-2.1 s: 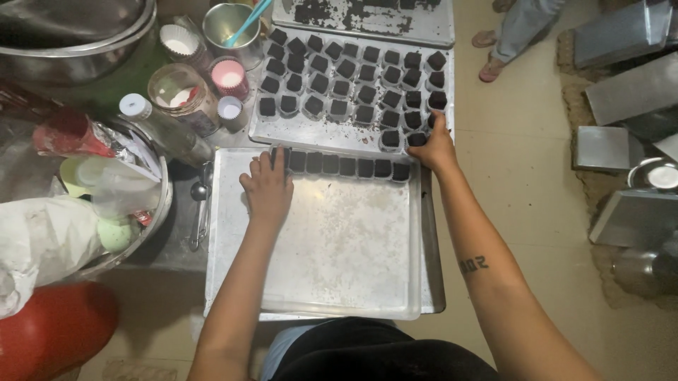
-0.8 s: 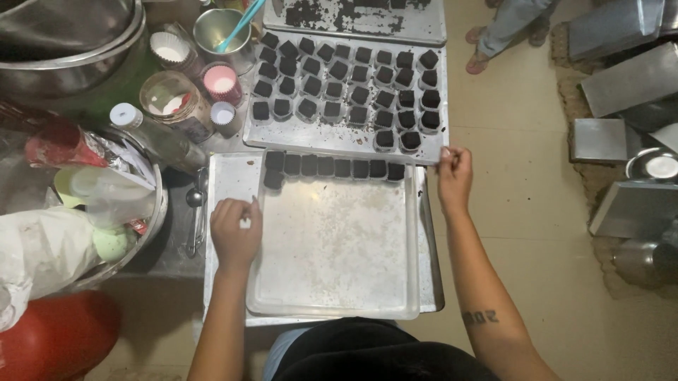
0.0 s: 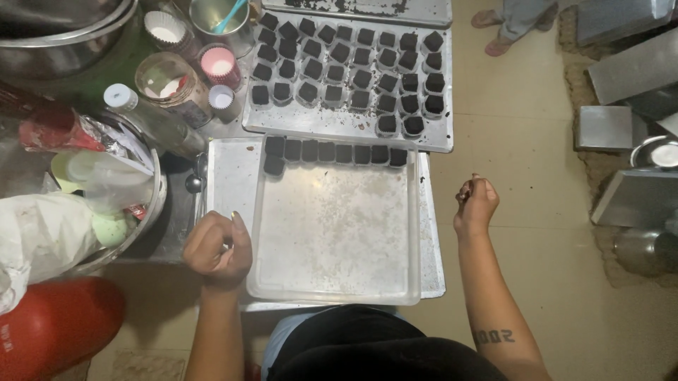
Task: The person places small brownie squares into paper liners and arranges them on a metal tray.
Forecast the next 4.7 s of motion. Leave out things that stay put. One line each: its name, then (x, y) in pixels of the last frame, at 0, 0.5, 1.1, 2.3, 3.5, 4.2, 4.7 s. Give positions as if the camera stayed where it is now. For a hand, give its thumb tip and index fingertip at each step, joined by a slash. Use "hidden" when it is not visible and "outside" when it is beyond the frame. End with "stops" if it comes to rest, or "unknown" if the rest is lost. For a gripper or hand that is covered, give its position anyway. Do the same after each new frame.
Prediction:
left hand: (229, 214)/(238, 244) (260, 203)/(250, 184) (277, 215)/(262, 192) (272, 214)/(265, 200) (272, 215)/(266, 211) stops
right hand: (477, 175)/(473, 183) (436, 185)/(433, 187) (407, 193)/(423, 179) (406, 192)/(422, 179) (406, 192)/(422, 184) stops

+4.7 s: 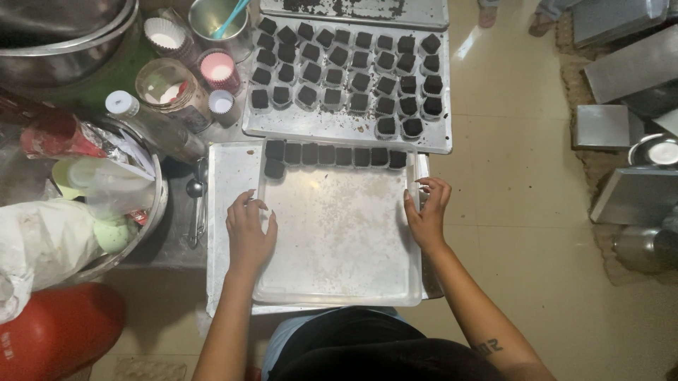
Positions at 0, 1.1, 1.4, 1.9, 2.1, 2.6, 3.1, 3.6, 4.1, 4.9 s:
right hand: (406, 192)/(420, 184) (406, 193)/(420, 184) (405, 193)/(420, 185) (406, 195)/(421, 186) (405, 194)/(421, 185) (407, 192)/(423, 182) (407, 193)/(423, 181) (406, 193)/(421, 181) (405, 192)/(421, 180) (408, 143)/(432, 122)

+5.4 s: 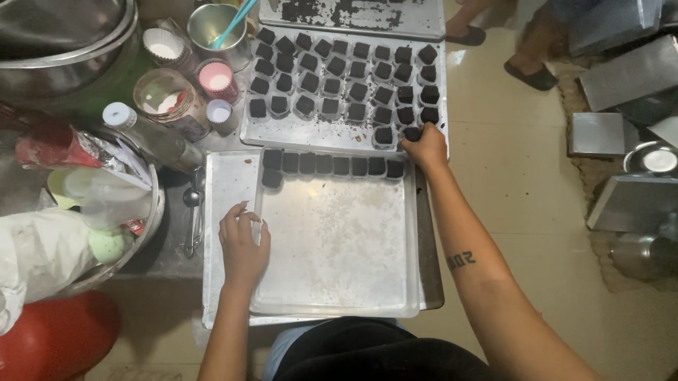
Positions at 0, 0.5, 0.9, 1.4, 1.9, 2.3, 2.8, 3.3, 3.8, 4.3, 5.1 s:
dark brownie square in paper liner: (412, 133) (357, 171) (300, 188) (290, 185) stops
dark brownie square in paper liner: (383, 135) (383, 135) (383, 135) (383, 135) (383, 135) (383, 135) (383, 135) (384, 135) (391, 133) (354, 207) (313, 190)
left hand: (263, 224)/(258, 223) (264, 223)/(260, 221) (279, 228)/(275, 225) (296, 223)/(295, 209) (302, 224)/(295, 200) (301, 221)/(293, 199) (301, 226)/(293, 205) (299, 233)/(293, 216) (317, 227)/(313, 207) (346, 232)/(341, 200) (319, 228)/(305, 199)
right hand: (403, 143)/(420, 135) (347, 182)/(359, 166) (293, 196)/(310, 182) (291, 198)/(303, 182) (300, 199)/(301, 180) (352, 188)/(352, 172) (380, 142)/(402, 123) (377, 140)/(395, 116) (382, 137)/(401, 109) (342, 216)/(353, 177) (311, 199)/(318, 159)

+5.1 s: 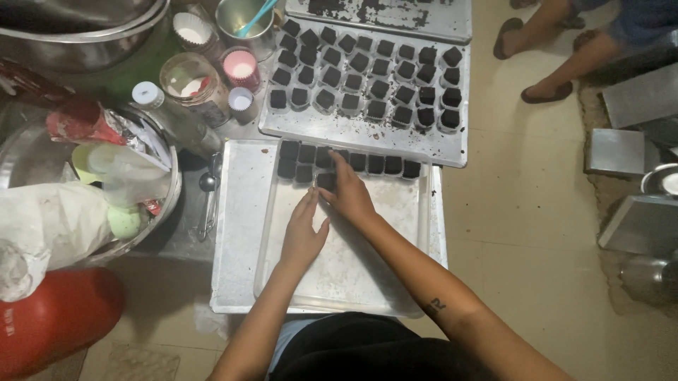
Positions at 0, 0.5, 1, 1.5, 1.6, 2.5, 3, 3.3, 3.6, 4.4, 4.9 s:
dark brownie square in paper liner: (449, 119) (449, 119) (449, 119) (449, 119) (449, 119) (455, 124) (371, 188) (353, 183) (354, 182) (340, 176) (339, 174)
left hand: (328, 220)/(317, 190) (328, 216)/(311, 191) (332, 214)/(313, 189) (332, 215)/(313, 192) (332, 215)/(314, 191) (331, 218)/(314, 194) (350, 220)/(347, 194) (344, 221)/(337, 195) (344, 213)/(338, 190) (340, 216)/(337, 196) (333, 215)/(327, 195)
right hand: (322, 191)/(333, 152) (325, 193)/(335, 150) (340, 193)/(353, 158) (448, 144)/(466, 126) (451, 141)/(471, 117) (446, 137)/(464, 124) (369, 202)/(378, 181) (352, 198)/(358, 177) (354, 197)/(361, 177) (343, 191)/(347, 164) (345, 191)/(348, 158)

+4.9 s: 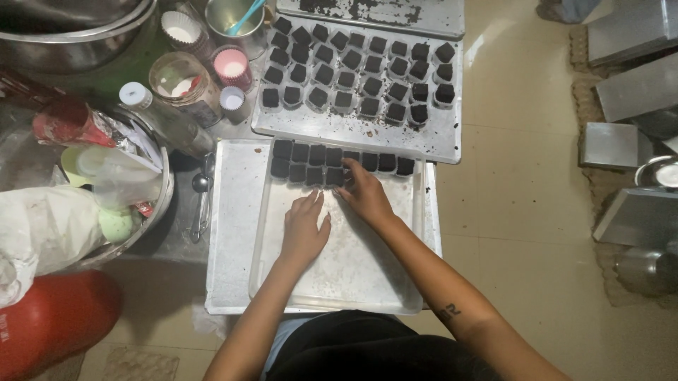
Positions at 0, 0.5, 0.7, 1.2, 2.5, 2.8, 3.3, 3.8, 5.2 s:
dark brownie square in paper liner: (418, 113) (418, 113) (418, 113) (418, 113) (426, 137) (373, 186) (362, 203) (346, 209) (359, 204)
dark brownie square in paper liner: (395, 111) (395, 111) (395, 111) (395, 111) (395, 111) (395, 111) (395, 111) (395, 111) (390, 188)
left hand: (328, 216)/(322, 197) (327, 212)/(322, 193) (327, 213)/(323, 194) (328, 222)/(325, 203) (333, 226)/(335, 210) (353, 220)/(352, 195) (366, 220)/(360, 193) (355, 225)/(344, 201) (356, 218)/(363, 194)
right hand: (340, 192)/(343, 159) (340, 189)/(341, 153) (340, 190)/(343, 153) (414, 143)/(427, 119) (416, 150)/(435, 134) (366, 201)/(380, 180) (359, 221)/(368, 195) (401, 135)/(415, 114) (387, 205)/(394, 181)

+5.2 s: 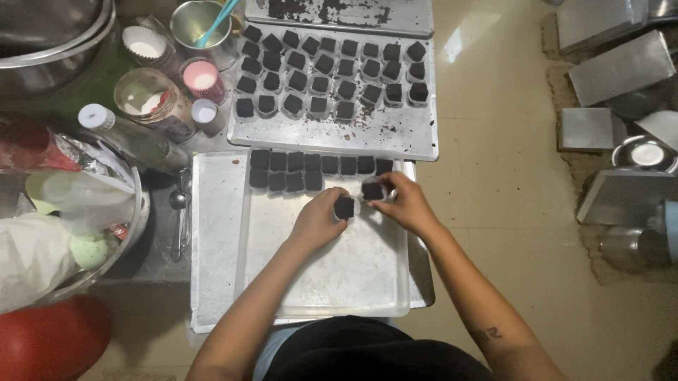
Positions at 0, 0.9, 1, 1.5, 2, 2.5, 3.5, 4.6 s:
dark brownie square in paper liner: (344, 207) (339, 194) (338, 192) (333, 184) (333, 182) (331, 183) (332, 195) (332, 195)
dark brownie square in paper liner: (373, 190) (361, 194) (357, 192) (346, 183) stops
dark brownie square in paper liner: (345, 110) (345, 110) (345, 110) (345, 110) (345, 110) (345, 110) (350, 122) (353, 130)
dark brownie square in paper liner: (318, 105) (318, 105) (318, 105) (318, 105) (318, 105) (318, 105) (325, 115) (328, 118)
left hand: (343, 222)/(347, 197) (334, 207)/(338, 186) (333, 204)/(336, 183) (328, 196)/(330, 178) (327, 194)/(331, 171) (338, 194)/(331, 164) (322, 131)/(324, 103) (331, 138)/(320, 109)
right hand: (373, 205)/(378, 181) (367, 207)/(364, 183) (364, 206)/(362, 183) (354, 195)/(353, 175) (353, 194)/(352, 167) (365, 169)/(369, 148) (349, 136)/(351, 106) (351, 147)/(356, 109)

